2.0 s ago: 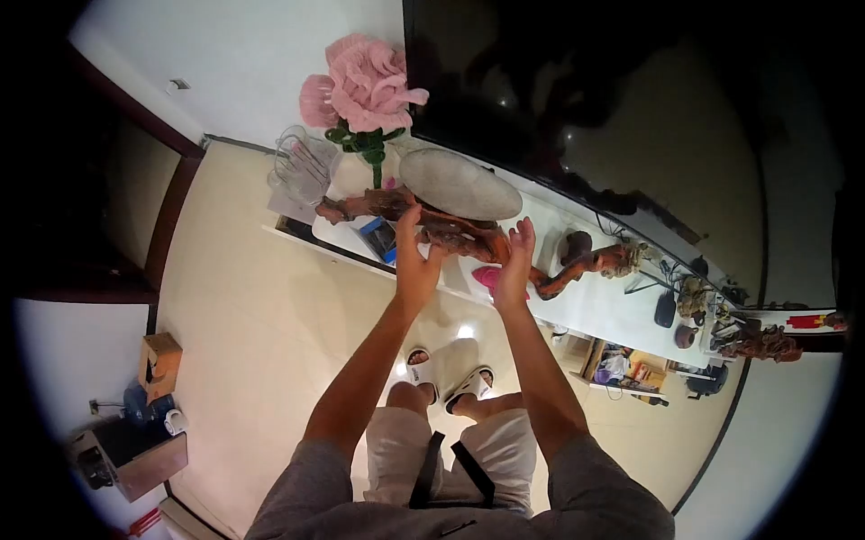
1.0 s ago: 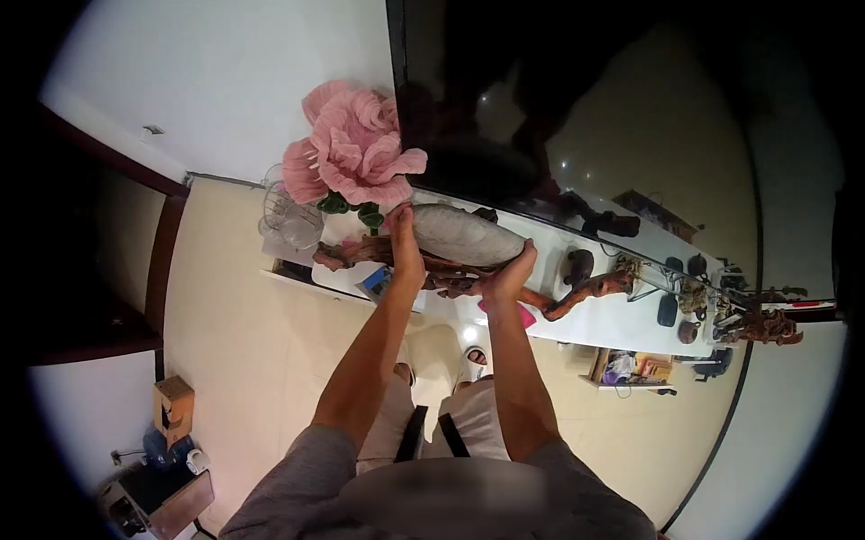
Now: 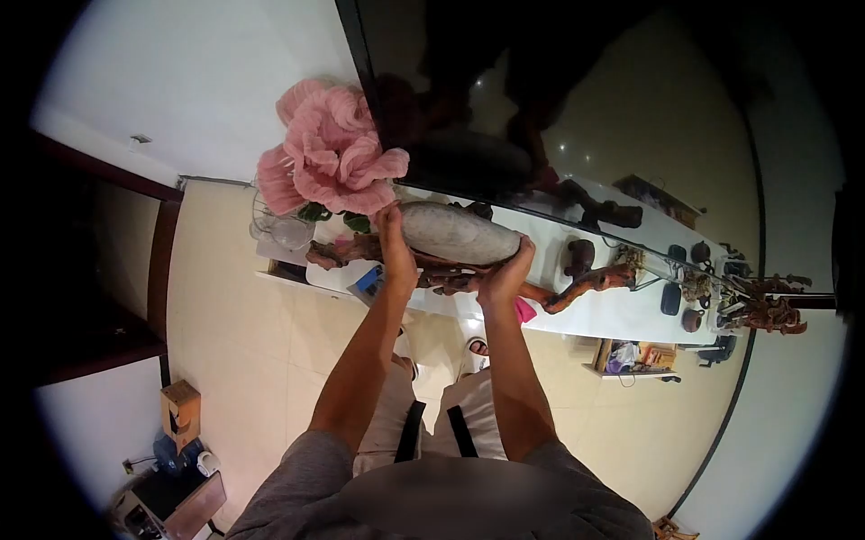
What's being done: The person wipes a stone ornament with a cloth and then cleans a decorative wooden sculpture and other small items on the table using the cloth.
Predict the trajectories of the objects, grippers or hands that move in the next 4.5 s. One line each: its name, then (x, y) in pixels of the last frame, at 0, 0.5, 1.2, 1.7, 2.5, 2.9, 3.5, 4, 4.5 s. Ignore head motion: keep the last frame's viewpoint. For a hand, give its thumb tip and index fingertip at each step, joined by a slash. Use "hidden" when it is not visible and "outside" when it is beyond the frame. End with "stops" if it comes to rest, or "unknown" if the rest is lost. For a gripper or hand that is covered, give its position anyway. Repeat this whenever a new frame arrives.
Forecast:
large oval gray stone: (458, 234) (457, 232) (467, 262) (517, 353) (541, 418) (596, 392) (597, 322) (598, 311) (596, 309)
left hand: (389, 211)/(395, 200) (387, 214)/(396, 202) (373, 234)/(396, 222) (439, 321)/(452, 320) (502, 398)/(501, 395) (582, 373)/(563, 369) (587, 317)/(571, 304) (591, 306)/(573, 293) (588, 301)/(570, 289)
right hand: (528, 239)/(513, 232) (528, 235)/(498, 224) (552, 262)/(523, 251) (582, 353)/(562, 343) (588, 416)/(575, 413) (623, 395)/(625, 383) (623, 316)/(619, 316) (625, 306)/(621, 305) (625, 304)/(622, 304)

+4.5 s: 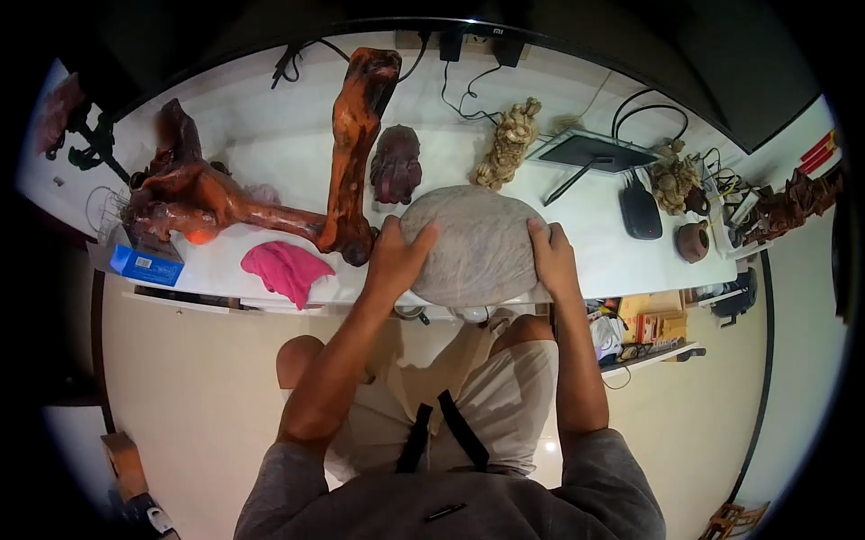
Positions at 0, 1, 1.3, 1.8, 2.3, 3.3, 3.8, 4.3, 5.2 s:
pink cloth: (288, 270) (288, 270) (287, 262) (359, 275) (476, 216) (478, 236) (463, 201) (456, 195) (416, 245)
left hand: (433, 226)/(408, 221) (357, 288)/(357, 266) (262, 260)/(256, 246) (276, 260)/(278, 250) (450, 230)/(455, 193) (440, 224)/(450, 194) (422, 226)/(414, 189) (411, 227)/(404, 187) (371, 216)/(407, 187)
right hand: (530, 219)/(540, 233) (444, 280)/(453, 267) (289, 303)/(280, 279) (361, 306)/(361, 254) (476, 239)/(479, 194) (484, 272)/(477, 238) (463, 204)/(454, 188) (449, 198)/(444, 184) (422, 297)/(409, 269)

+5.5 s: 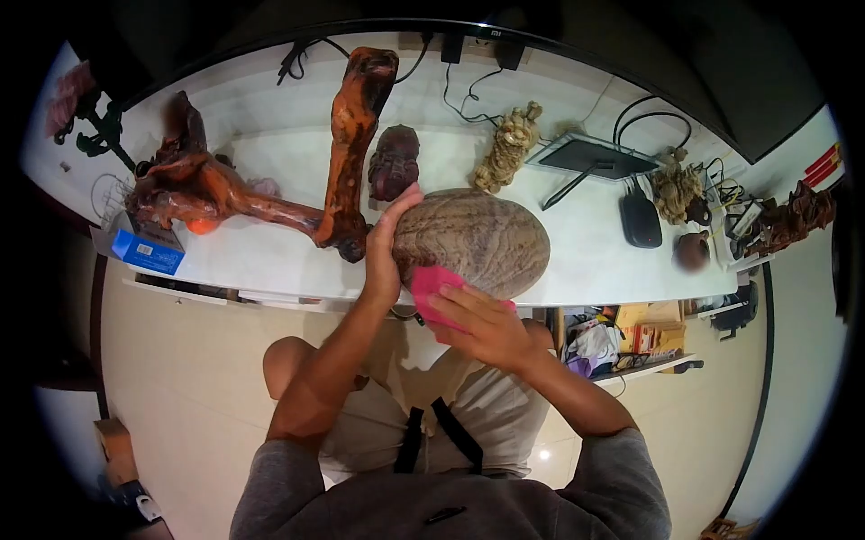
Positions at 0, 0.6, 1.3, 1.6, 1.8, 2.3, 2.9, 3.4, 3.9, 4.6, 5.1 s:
pink cloth: (438, 293) (467, 258) (479, 248) (528, 220) (441, 243) (417, 250) (417, 250) (427, 217) (430, 222) (476, 224) (519, 233)
left hand: (388, 212)/(420, 195) (439, 249)/(454, 209) (442, 241)/(452, 209) (439, 235)/(444, 204) (435, 235)/(431, 190) (414, 254)/(420, 227) (428, 271)/(429, 239) (426, 234)/(439, 205) (429, 225)/(440, 204) (459, 202)/(458, 158) (463, 225)/(463, 189)
right hand: (450, 336)/(438, 320) (459, 298)/(454, 263) (485, 285)/(474, 254) (522, 231)/(528, 206) (458, 226)/(454, 193) (458, 229)/(465, 200) (432, 234)/(441, 210) (451, 239)/(464, 205) (463, 235)/(462, 209) (473, 235)/(487, 182) (515, 244)/(523, 245)

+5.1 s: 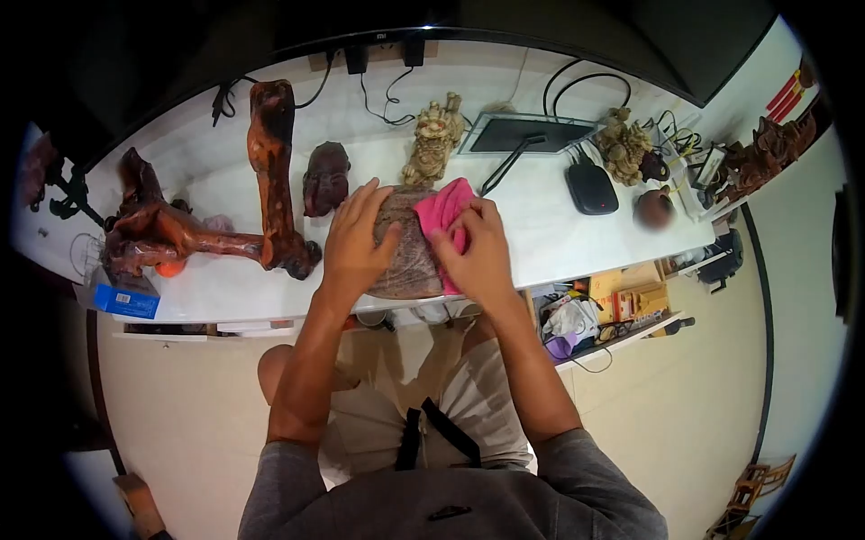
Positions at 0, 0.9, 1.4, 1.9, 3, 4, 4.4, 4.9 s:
large oval gray stone: (411, 243) (412, 242) (411, 245) (412, 244) (435, 264) (425, 251) (424, 246) (413, 247)
pink cloth: (447, 223) (496, 239) (491, 246) (500, 248) (558, 233) (516, 210) (512, 207) (498, 209)
left hand: (391, 225)/(385, 190) (350, 226)/(352, 215) (354, 223)/(342, 209) (360, 229)/(351, 211) (326, 241)/(356, 236) (347, 220)/(374, 217) (353, 217)/(373, 213) (343, 217)/(361, 211)
right hand: (445, 234)/(454, 234) (489, 228)/(494, 215) (487, 241)/(498, 225) (499, 242)/(503, 227) (572, 242)/(553, 210) (527, 214)/(511, 192) (522, 213)/(505, 195) (507, 212)/(497, 198)

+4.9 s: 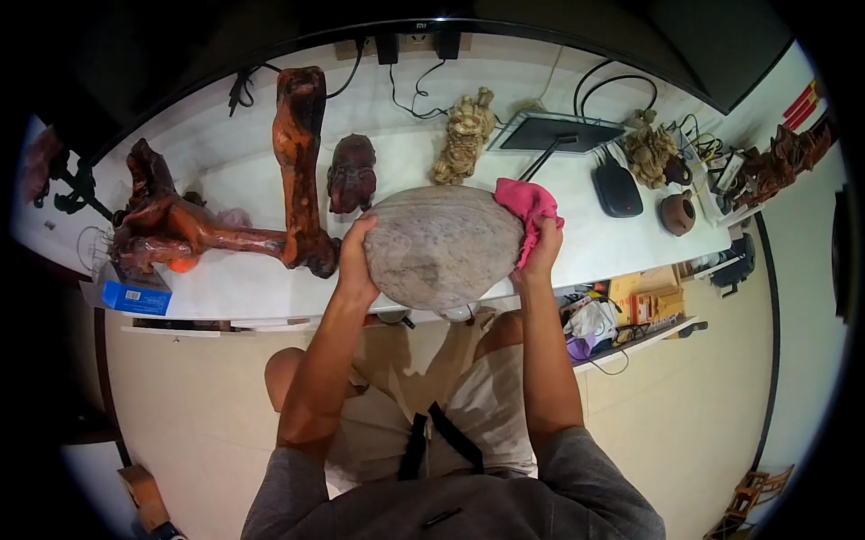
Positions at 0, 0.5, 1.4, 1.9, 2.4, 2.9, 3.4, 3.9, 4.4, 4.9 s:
pink cloth: (528, 209) (529, 213) (398, 237) (428, 194) (458, 232) (522, 232) (396, 259) (375, 275) (403, 267) (432, 264)
left hand: (370, 215)/(388, 207) (374, 223)/(384, 198) (381, 223)/(388, 199) (373, 216)/(386, 200) (379, 220)/(382, 197) (400, 243)/(405, 206) (396, 259)/(393, 209) (373, 270)/(360, 240) (407, 285)/(403, 248) (457, 300)/(456, 268)
right hand: (538, 214)/(528, 198) (534, 217)/(529, 205) (404, 263)/(393, 235) (429, 206)/(429, 184) (466, 258)/(458, 231) (522, 246)/(529, 222) (393, 265)/(402, 217) (432, 228)/(428, 197) (443, 234)/(432, 203) (444, 217)/(438, 192)

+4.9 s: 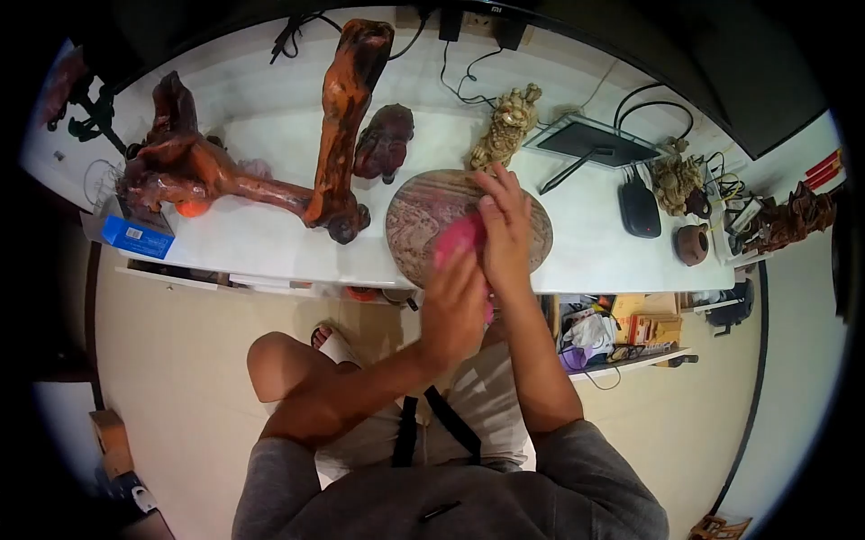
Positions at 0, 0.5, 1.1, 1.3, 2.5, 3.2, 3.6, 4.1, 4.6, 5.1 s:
pink cloth: (461, 247) (466, 249) (519, 215) (463, 214) (522, 220) (466, 227) (179, 181) (191, 178) (194, 172) (233, 184)
left hand: (479, 288)/(485, 255) (428, 222)/(429, 170) (443, 208)/(444, 176) (437, 208)/(441, 174) (427, 237)/(438, 209) (233, 237)/(231, 223) (182, 208)/(172, 175) (185, 205)/(166, 164) (178, 205)/(160, 167) (183, 205)/(167, 172)
right hand: (482, 202)/(478, 176) (466, 270)/(462, 226) (514, 214)/(524, 183) (472, 219)/(470, 185) (528, 234)/(528, 202) (463, 240)/(467, 212) (188, 205)/(169, 179) (197, 201)/(185, 173) (205, 199)/(187, 171) (244, 207)/(226, 176)

